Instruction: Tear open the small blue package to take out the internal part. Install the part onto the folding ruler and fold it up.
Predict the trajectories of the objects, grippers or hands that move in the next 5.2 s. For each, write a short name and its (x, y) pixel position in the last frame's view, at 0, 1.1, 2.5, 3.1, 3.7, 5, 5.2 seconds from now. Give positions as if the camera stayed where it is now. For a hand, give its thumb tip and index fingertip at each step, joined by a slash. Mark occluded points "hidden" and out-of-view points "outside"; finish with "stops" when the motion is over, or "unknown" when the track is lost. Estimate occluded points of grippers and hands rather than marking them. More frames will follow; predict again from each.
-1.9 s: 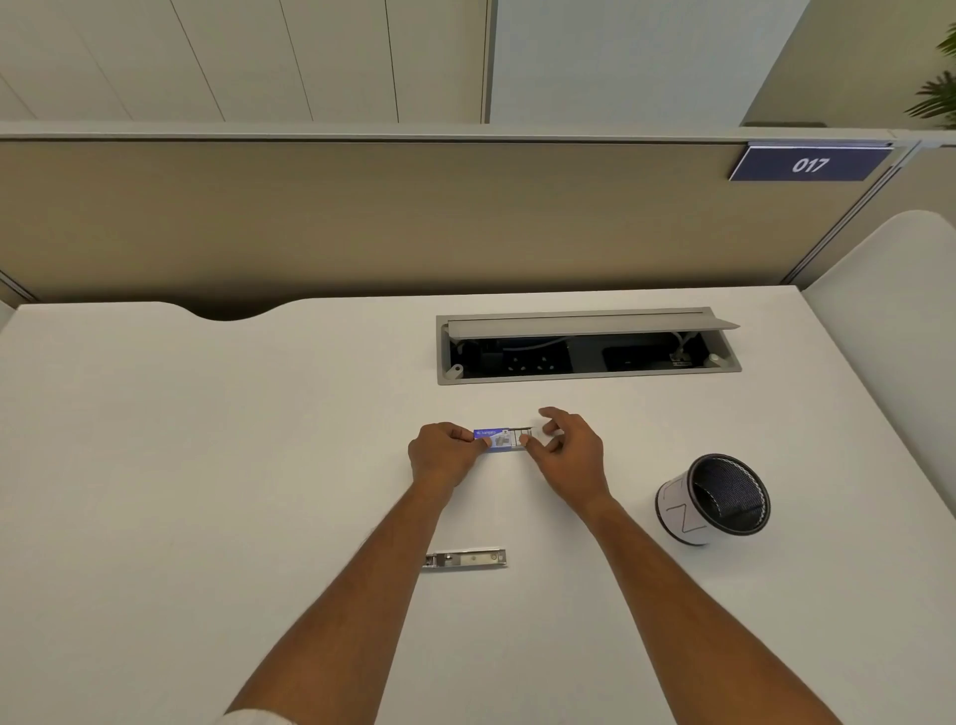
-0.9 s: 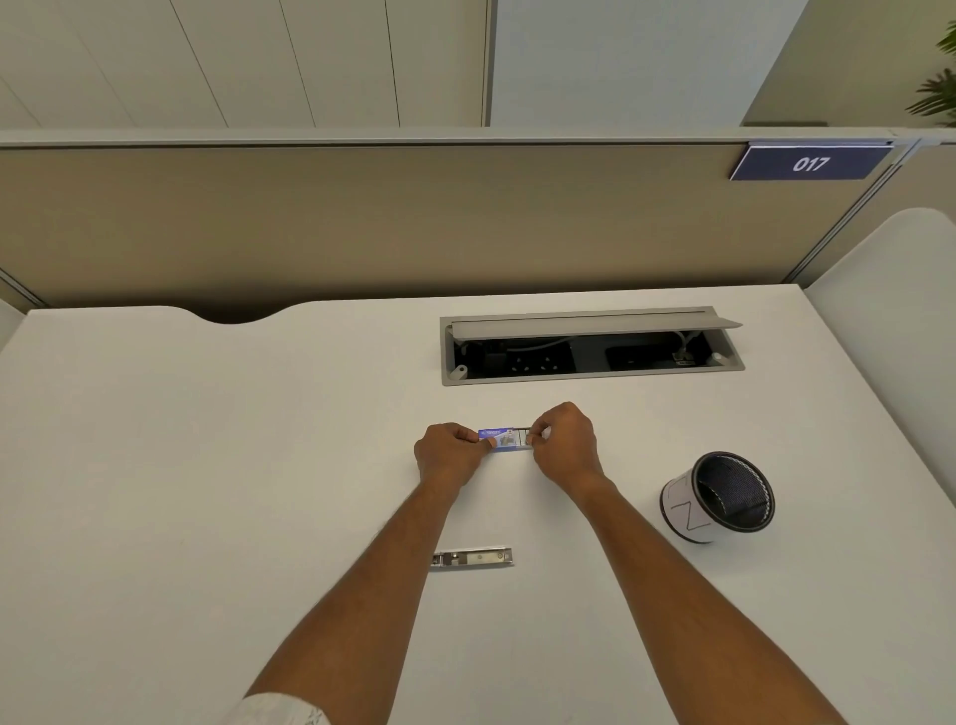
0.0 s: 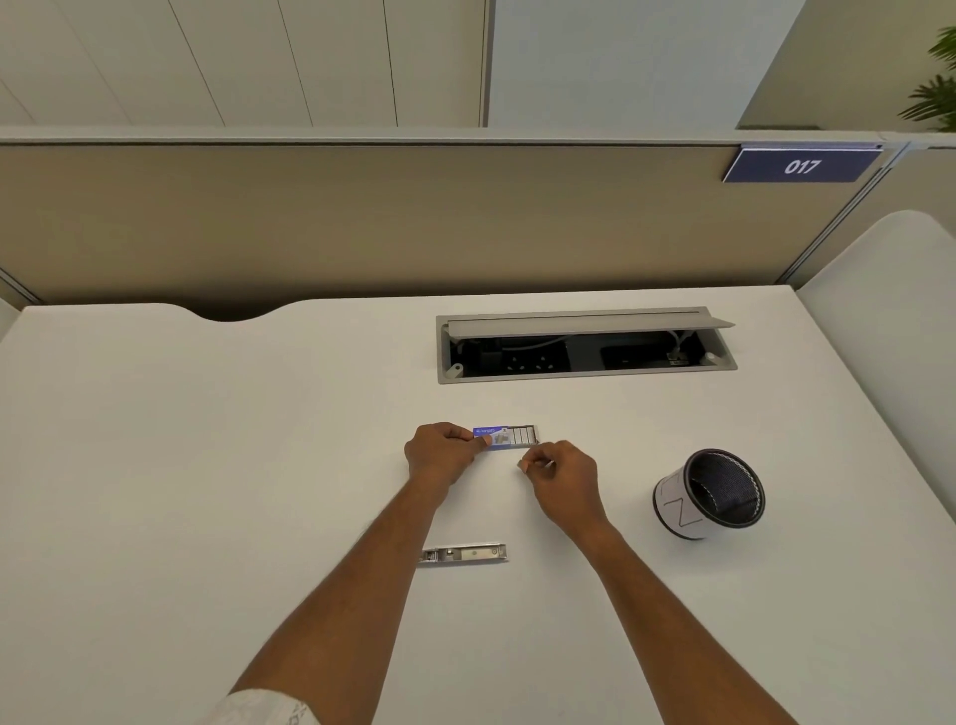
small blue staple box: (499, 437) (500, 438) (492, 438) (491, 416) (489, 419) stops
small strip of staples: (544, 463) (524, 477) stops
left hand: (489, 435)/(474, 443) (474, 435)/(472, 431) (474, 437)/(469, 433) (479, 435)/(468, 412) (467, 439)/(456, 413) (391, 577)/(381, 534) (385, 580)/(385, 541)
right hand: (533, 468)/(524, 468) (541, 429)/(535, 431) (520, 433)/(512, 431) (517, 437)/(512, 410) (516, 427)/(519, 414) (488, 553)/(492, 524) (484, 575)/(484, 536)

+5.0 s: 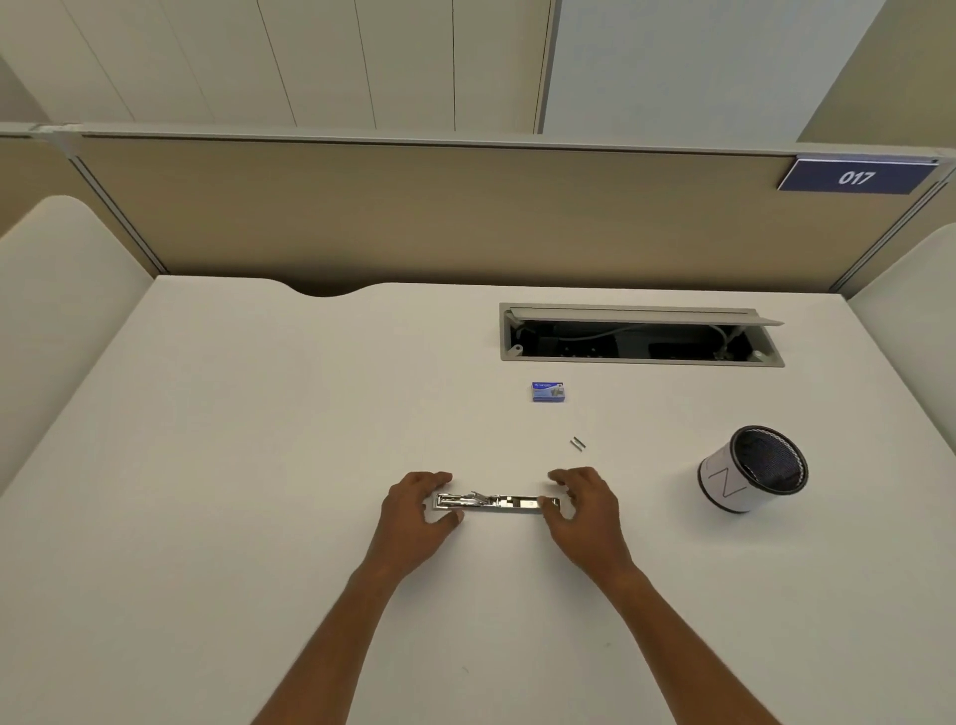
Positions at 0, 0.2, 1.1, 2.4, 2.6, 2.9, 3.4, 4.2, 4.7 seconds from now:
silver metal stapler: (493, 502) (497, 503) (508, 471) (490, 483) (489, 489) (499, 501) (505, 506) (508, 514) (517, 507)
left hand: (459, 515)/(451, 479) (453, 517)/(453, 486) (458, 478)/(458, 460) (464, 462)/(476, 445) (468, 461)/(483, 445) (479, 473)/(500, 458) (488, 477)/(505, 463) (491, 483)/(508, 469) (501, 476)/(515, 458)
right hand: (545, 502)/(549, 478) (540, 521)/(541, 489) (564, 489)/(557, 474) (533, 528)/(540, 513) (553, 478)/(553, 477) (585, 440)/(590, 431) (576, 445)/(577, 445) (553, 451)/(548, 445) (517, 424)/(515, 405)

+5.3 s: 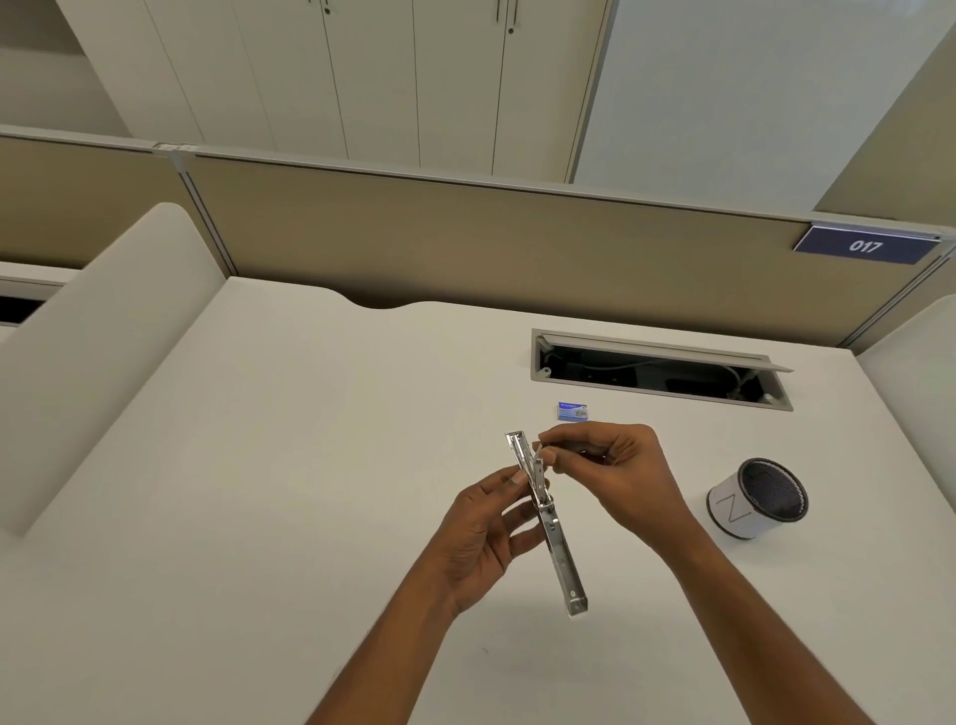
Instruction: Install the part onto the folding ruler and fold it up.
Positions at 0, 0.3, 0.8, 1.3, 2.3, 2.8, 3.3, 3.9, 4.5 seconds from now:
silver metal stapler: (547, 517) (549, 526) (544, 539) (549, 545) (555, 559) (553, 564) (561, 566) (566, 558) (563, 544)
left hand: (539, 479)/(552, 471) (539, 487)/(552, 479) (535, 494)/(551, 485) (536, 499)/(553, 490) (546, 516)/(562, 503) (550, 523)/(562, 510) (556, 522)/(568, 511) (560, 516)/(571, 505) (552, 499)/(570, 491)
right hand: (549, 452)/(542, 436) (536, 456)/(530, 441) (539, 483)/(531, 468) (543, 486)/(539, 472) (550, 505)/(537, 496) (551, 516)/(532, 503) (561, 495)/(537, 484) (553, 486)/(547, 454) (550, 437)/(548, 439)

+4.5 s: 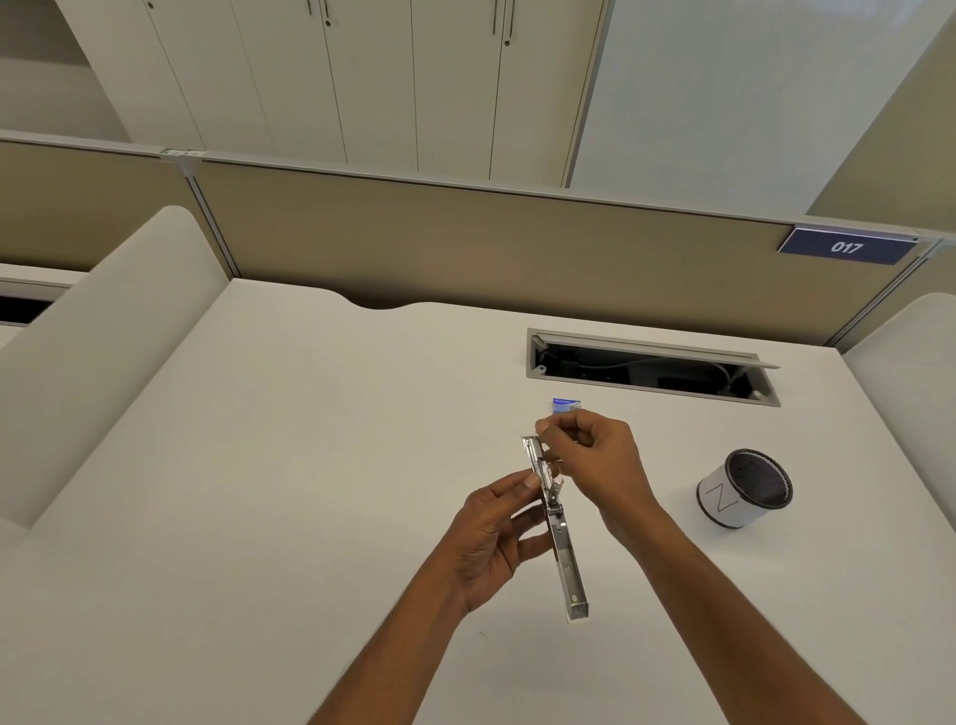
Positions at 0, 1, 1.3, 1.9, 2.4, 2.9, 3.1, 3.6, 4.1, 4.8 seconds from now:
silver metal stapler: (556, 523) (546, 503) (543, 489) (548, 493) (528, 480) (559, 523) (565, 521) (570, 510) (576, 516) (573, 520)
left hand: (544, 480)/(562, 474) (537, 464)/(552, 455) (520, 461)/(531, 449) (497, 461)/(509, 455) (516, 462)/(539, 479) (528, 469)/(554, 496) (516, 459)/(535, 503) (519, 463)/(530, 476) (538, 474)/(548, 500) (545, 474)/(544, 501)
right hand: (543, 423)/(541, 426) (536, 458)/(525, 446) (529, 495)/(542, 462) (574, 483)/(589, 450) (530, 482)/(518, 460) (535, 467)/(503, 504) (546, 465)/(520, 499) (555, 456)/(526, 493) (552, 467)/(530, 503) (546, 469)/(524, 503)

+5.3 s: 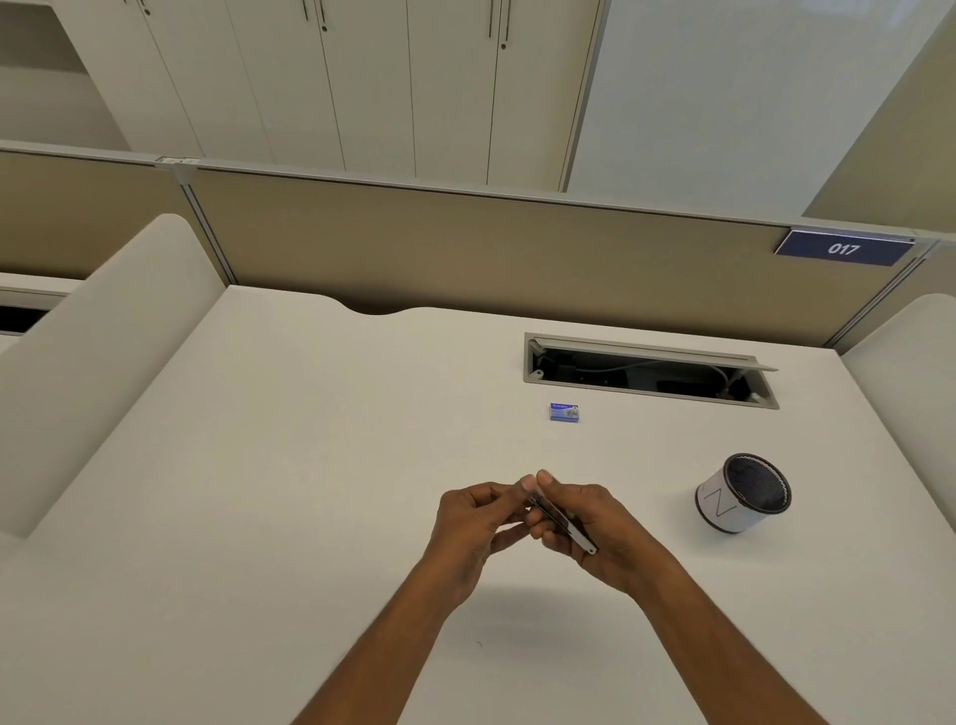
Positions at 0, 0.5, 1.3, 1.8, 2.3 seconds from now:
silver metal stapler: (565, 522) (558, 495) (529, 453) (533, 410) (531, 416)
left hand: (533, 476)/(535, 500) (538, 462)/(532, 458) (518, 432)/(525, 435) (499, 444)/(499, 442) (495, 470)/(482, 435)
right hand: (540, 469)/(519, 506) (538, 441)/(525, 488) (530, 461)/(523, 468) (530, 423)/(531, 439) (528, 427)/(534, 436)

